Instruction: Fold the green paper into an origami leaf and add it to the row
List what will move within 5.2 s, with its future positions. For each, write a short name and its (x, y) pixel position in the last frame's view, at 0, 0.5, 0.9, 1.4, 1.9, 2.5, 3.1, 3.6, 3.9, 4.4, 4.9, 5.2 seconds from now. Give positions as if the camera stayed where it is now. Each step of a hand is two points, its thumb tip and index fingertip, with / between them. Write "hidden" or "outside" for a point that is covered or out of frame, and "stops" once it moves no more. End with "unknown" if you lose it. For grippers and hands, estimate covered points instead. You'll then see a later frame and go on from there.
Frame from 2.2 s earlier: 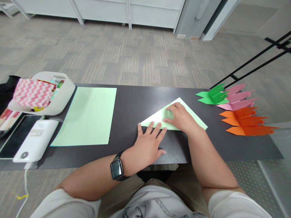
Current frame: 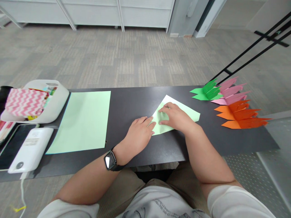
folded light green paper: (168, 116) (168, 116) (168, 116) (168, 116) (162, 119) (162, 119) (162, 119) (162, 119) (162, 119) (162, 119) (161, 113) (160, 113)
left hand: (152, 132)/(155, 125) (152, 132)/(155, 125) (151, 132)/(155, 125) (151, 132)/(154, 123) (147, 124)/(148, 117) (148, 126)/(151, 118) (149, 126)/(152, 118) (149, 126)/(152, 118) (149, 126)/(152, 118) (151, 128)/(151, 118) (150, 123)/(151, 114) (150, 123)/(150, 113)
right hand: (161, 123)/(158, 113) (161, 122)/(159, 113) (161, 123)/(159, 112) (161, 123)/(158, 112) (160, 128)/(151, 121) (159, 128)/(151, 121) (160, 128)/(152, 121) (159, 128)/(151, 120) (160, 128)/(151, 120) (161, 127)/(152, 120) (159, 130)/(157, 126) (159, 130)/(156, 127)

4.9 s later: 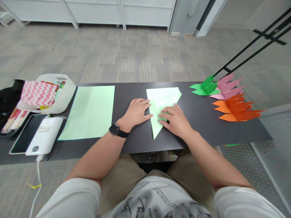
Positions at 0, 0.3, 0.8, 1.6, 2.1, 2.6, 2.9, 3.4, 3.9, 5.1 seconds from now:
right hand: (160, 121)/(158, 118) (160, 121)/(157, 118) (160, 122)/(158, 118) (160, 122)/(158, 118) (160, 121)/(158, 118) (160, 122)/(158, 118) (160, 123)/(158, 122) (158, 134)/(158, 129) (155, 140)/(158, 129) (154, 138)/(157, 127)

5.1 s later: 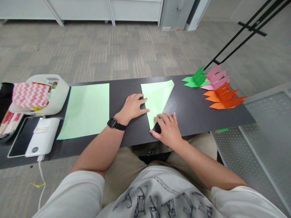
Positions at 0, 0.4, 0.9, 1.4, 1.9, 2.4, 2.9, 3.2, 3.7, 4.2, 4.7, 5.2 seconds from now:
left hand: (149, 110)/(148, 100) (149, 110)/(148, 100) (149, 110)/(148, 100) (149, 110)/(148, 100) (149, 110)/(148, 100) (149, 111)/(147, 100) (150, 111)/(153, 113) (153, 121)/(153, 115) (152, 122)/(153, 114) (153, 126)/(153, 114) stops
right hand: (151, 130)/(154, 120) (155, 125)/(155, 118) (152, 130)/(154, 118) (154, 125)/(154, 116) (154, 125)/(154, 117) (153, 125)/(154, 116) (152, 130)/(154, 117) (154, 128)/(155, 117) (156, 125)/(155, 117) (159, 125)/(155, 123) (162, 122)/(157, 121) (168, 111)/(163, 110)

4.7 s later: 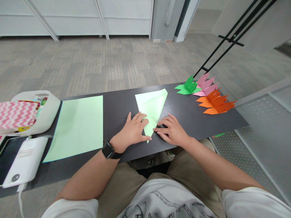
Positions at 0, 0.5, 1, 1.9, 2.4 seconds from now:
left hand: (150, 138)/(149, 124) (150, 138)/(149, 124) (150, 138)/(149, 124) (150, 145)/(149, 124) (150, 139)/(149, 124)
right hand: (158, 132)/(154, 131) (163, 121)/(159, 119) (171, 105)/(167, 103) (170, 100)/(169, 95) (167, 97)/(170, 91)

